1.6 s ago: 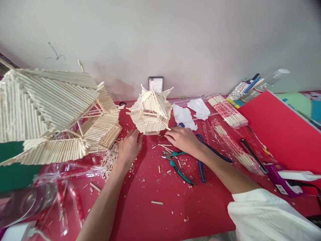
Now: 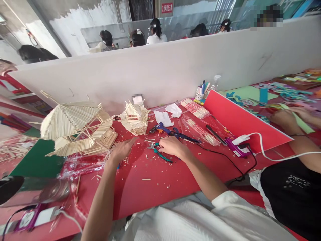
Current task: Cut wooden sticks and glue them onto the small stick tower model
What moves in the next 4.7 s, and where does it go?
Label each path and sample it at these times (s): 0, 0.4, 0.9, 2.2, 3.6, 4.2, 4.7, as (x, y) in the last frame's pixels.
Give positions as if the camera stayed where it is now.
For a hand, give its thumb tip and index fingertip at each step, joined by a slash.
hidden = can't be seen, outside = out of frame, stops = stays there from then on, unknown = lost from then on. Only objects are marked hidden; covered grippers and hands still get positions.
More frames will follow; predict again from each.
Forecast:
short wooden stick: hidden (148, 141) (155, 144) (139, 133) (139, 134) (144, 141) (142, 139)
left hand: (131, 145)/(137, 140) (139, 147)/(146, 143) (150, 144)/(154, 143) (132, 135)/(133, 135) (133, 135)/(135, 133) (144, 142)/(143, 147) (142, 141)/(139, 147)
right hand: (161, 149)/(163, 148) (162, 143)/(160, 143) (165, 149)/(162, 149) (147, 131)/(146, 132) (145, 130)/(144, 131) (154, 136)/(154, 136) (167, 131)/(166, 129)

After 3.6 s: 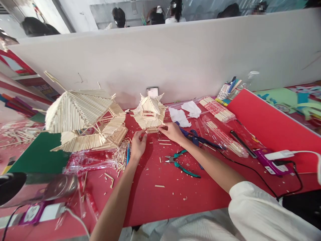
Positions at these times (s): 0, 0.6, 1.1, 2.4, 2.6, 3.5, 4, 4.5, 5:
green-handled cutters: (178, 163) (178, 163) (178, 163) (170, 146) (175, 147) (174, 157) stops
blue long-handled pliers: (197, 142) (197, 142) (197, 142) (197, 142) (197, 142) (197, 142) (210, 146) (209, 150) (193, 140)
short wooden stick: (152, 132) (160, 142) (157, 140) (155, 140) (152, 139) (155, 140) stops
left hand: (146, 134)/(147, 131) (160, 144)/(158, 148) (158, 142)/(153, 148) (155, 144)/(156, 144) (152, 142)/(153, 144) (154, 143)/(156, 144) (155, 143)/(155, 145) stops
right hand: (159, 129)/(158, 129) (172, 137)/(171, 137) (186, 132)/(184, 130) (169, 148)/(169, 152) (172, 150)/(172, 148) (191, 146)/(201, 138) (205, 145)/(204, 142) (205, 156)/(201, 149) (185, 140)/(180, 134)

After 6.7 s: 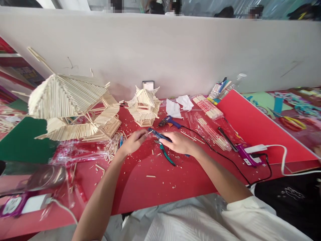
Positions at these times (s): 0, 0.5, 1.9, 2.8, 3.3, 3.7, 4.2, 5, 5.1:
blue long-handled pliers: (167, 139) (165, 138) (166, 141) (167, 139) (164, 142) (162, 141) (158, 140) (148, 140) (145, 139)
short wooden stick: (149, 133) (148, 133) (147, 137) (146, 135) (148, 135) (147, 135) (145, 135) (135, 136) (133, 136)
left hand: (149, 135)/(147, 140) (147, 135)/(147, 139) (147, 138)/(142, 137) (150, 141)/(147, 135) (152, 141)/(149, 137) (151, 141)/(148, 137) (149, 141)/(146, 137) (138, 141)/(136, 138) (136, 142)/(133, 138)
right hand: (160, 140)/(157, 140) (157, 140)/(164, 144) (160, 139)/(165, 146) (160, 138)/(163, 143) (155, 138)/(159, 141) (154, 139)/(159, 140) (152, 138)/(157, 140) (141, 138)/(148, 144) (138, 137)/(146, 146)

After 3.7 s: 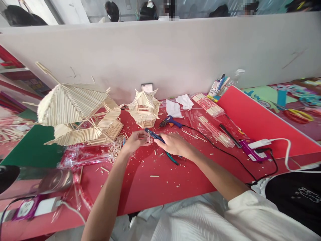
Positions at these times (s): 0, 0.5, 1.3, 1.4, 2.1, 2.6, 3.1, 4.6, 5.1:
blue long-handled pliers: (164, 141) (159, 140) (149, 141) (146, 140) (178, 137) (179, 135) (182, 135) stops
short wooden stick: (149, 136) (147, 136) (137, 138) (135, 138) (141, 136) (143, 127) (146, 126) stops
left hand: (153, 141)/(150, 138) (151, 141)/(148, 138) (141, 142)/(138, 139) (139, 143)/(135, 140) (140, 133)/(137, 133) (140, 126)/(139, 127) (143, 123)/(141, 127) (144, 124)/(142, 127) (140, 126)/(141, 127)
right hand: (156, 139)/(160, 140) (154, 139)/(159, 140) (143, 139)/(150, 145) (140, 139)/(149, 146) (177, 141)/(182, 136) (177, 141)/(181, 132) (159, 140)/(156, 129) (156, 132)/(152, 123) (156, 132)/(152, 124)

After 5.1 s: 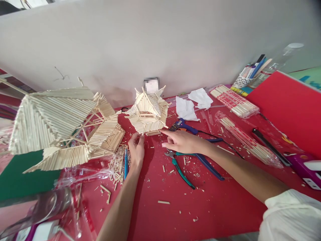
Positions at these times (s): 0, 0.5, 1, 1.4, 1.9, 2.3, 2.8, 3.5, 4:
blue hot glue gun: (180, 124) (180, 124) (180, 124) (180, 124) (180, 124) (180, 124) (181, 123) (183, 128) (187, 130)
short wooden stick: (152, 133) (152, 133) (153, 134) (149, 141) (156, 152) (155, 157) (157, 161) (150, 147) (150, 147)
left hand: (144, 135)/(144, 136) (144, 136)/(146, 135) (147, 135)/(145, 138) (145, 139)/(142, 140) (152, 150)/(150, 149) (157, 159)/(152, 152) (158, 162)/(155, 161) (147, 147)/(147, 150) (146, 146)/(145, 148)
right hand: (163, 145)/(158, 132) (163, 144)/(158, 131) (162, 148)/(156, 134) (176, 135)/(174, 132) (186, 128)/(190, 128) (182, 128)/(187, 128) (185, 128)/(188, 126) (187, 135)/(188, 132) (190, 138)/(193, 133)

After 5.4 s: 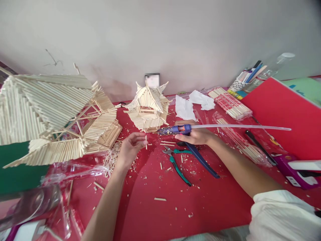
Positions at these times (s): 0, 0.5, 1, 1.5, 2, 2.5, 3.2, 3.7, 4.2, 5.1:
blue hot glue gun: hidden (175, 132) (177, 132) (175, 133) (175, 133) (174, 132) (178, 131) (175, 130) (183, 134) (172, 145)
left hand: (149, 141)/(145, 137) (153, 143)/(147, 142) (153, 145)/(148, 140) (154, 147)/(148, 140) (154, 145)/(148, 140) (153, 144)/(147, 140) (152, 145)/(146, 140) (153, 148)/(148, 143) (148, 144)/(142, 138) (149, 141)/(142, 138)

